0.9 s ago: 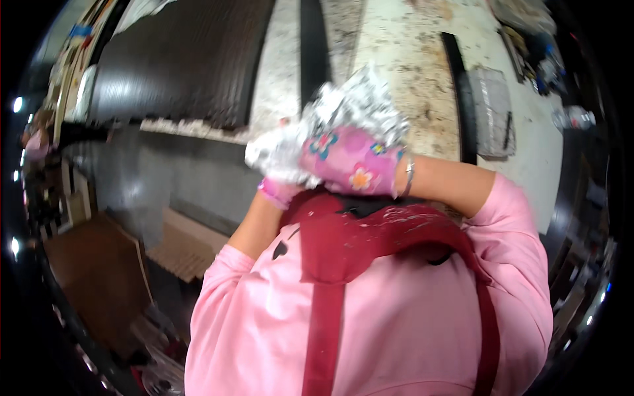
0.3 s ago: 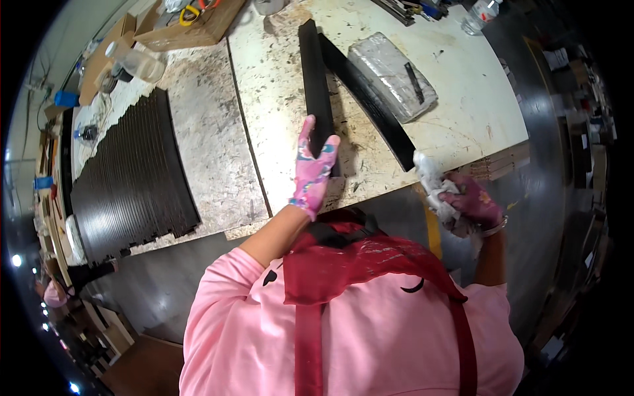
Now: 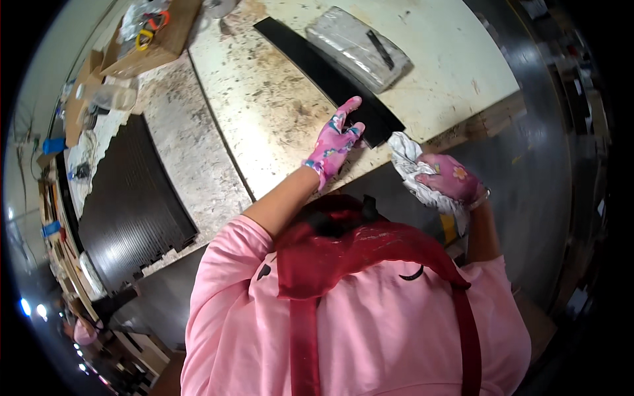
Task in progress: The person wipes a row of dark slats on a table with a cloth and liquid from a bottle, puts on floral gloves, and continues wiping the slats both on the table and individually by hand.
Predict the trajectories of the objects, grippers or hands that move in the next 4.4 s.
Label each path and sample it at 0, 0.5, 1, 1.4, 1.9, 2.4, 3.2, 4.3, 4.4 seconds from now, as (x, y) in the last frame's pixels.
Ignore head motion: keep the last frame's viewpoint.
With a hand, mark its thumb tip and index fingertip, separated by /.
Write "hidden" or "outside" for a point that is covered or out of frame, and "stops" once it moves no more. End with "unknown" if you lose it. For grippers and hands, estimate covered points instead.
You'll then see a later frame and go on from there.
stained white cloth: (416, 173) (411, 199) (345, 178) (248, 176) (276, 146) (270, 150) (214, 98) (223, 88) (222, 92)
dark wooden slat: (322, 77) (336, 87) (336, 72) stops
dark wooden slat: (165, 180) (165, 180) (165, 180) (165, 180) (157, 181) (163, 192) (193, 193) stops
left hand: (361, 128)/(356, 100) (320, 94)/(339, 60) (258, 119)/(233, 81) (176, 210)/(157, 195) (200, 237)/(179, 223) (214, 247)/(195, 257) (233, 244)/(233, 231) (224, 250)/(244, 250) (223, 248)/(242, 253)
right hand: (417, 178)/(419, 162) (418, 209)/(416, 198) (357, 195)/(348, 172) (249, 175)/(244, 155) (262, 126)/(262, 120) (251, 129)/(248, 123) (182, 84)/(187, 76) (195, 82)/(197, 69) (195, 90)/(197, 76)

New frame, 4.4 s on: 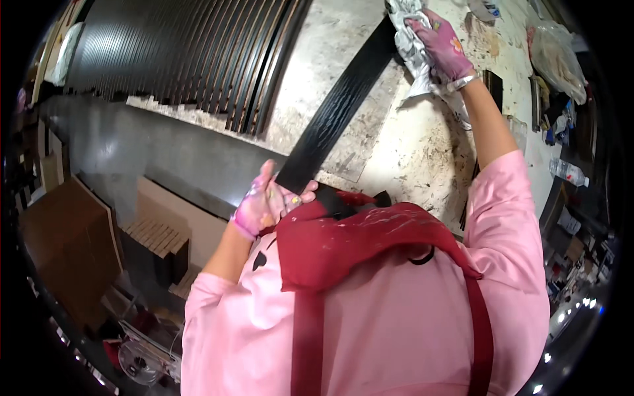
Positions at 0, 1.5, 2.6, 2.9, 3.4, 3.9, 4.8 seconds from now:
stained white cloth: (416, 49) (446, 33) (515, 209) (515, 248) (488, 237) (442, 167) (428, 188)
dark wooden slat: (339, 102) (348, 97) (396, 118) (482, 145) (493, 153) stops
dark wooden slat: (282, 59) (282, 59) (282, 59) (282, 59) (282, 59) (282, 59) (311, 37)
left hand: (269, 164)/(296, 193) (303, 180)/(275, 158) (368, 136)/(367, 117) (473, 152)/(464, 136) (432, 112)/(427, 78) (239, 96)/(237, 67) (299, 107)/(291, 65)
right hand: (408, 20)/(413, 11) (447, 19)/(458, 11) (533, 217)/(535, 201) (517, 273)/(528, 255) (486, 261)/(489, 234) (466, 136)/(455, 127) (450, 192)/(448, 165)

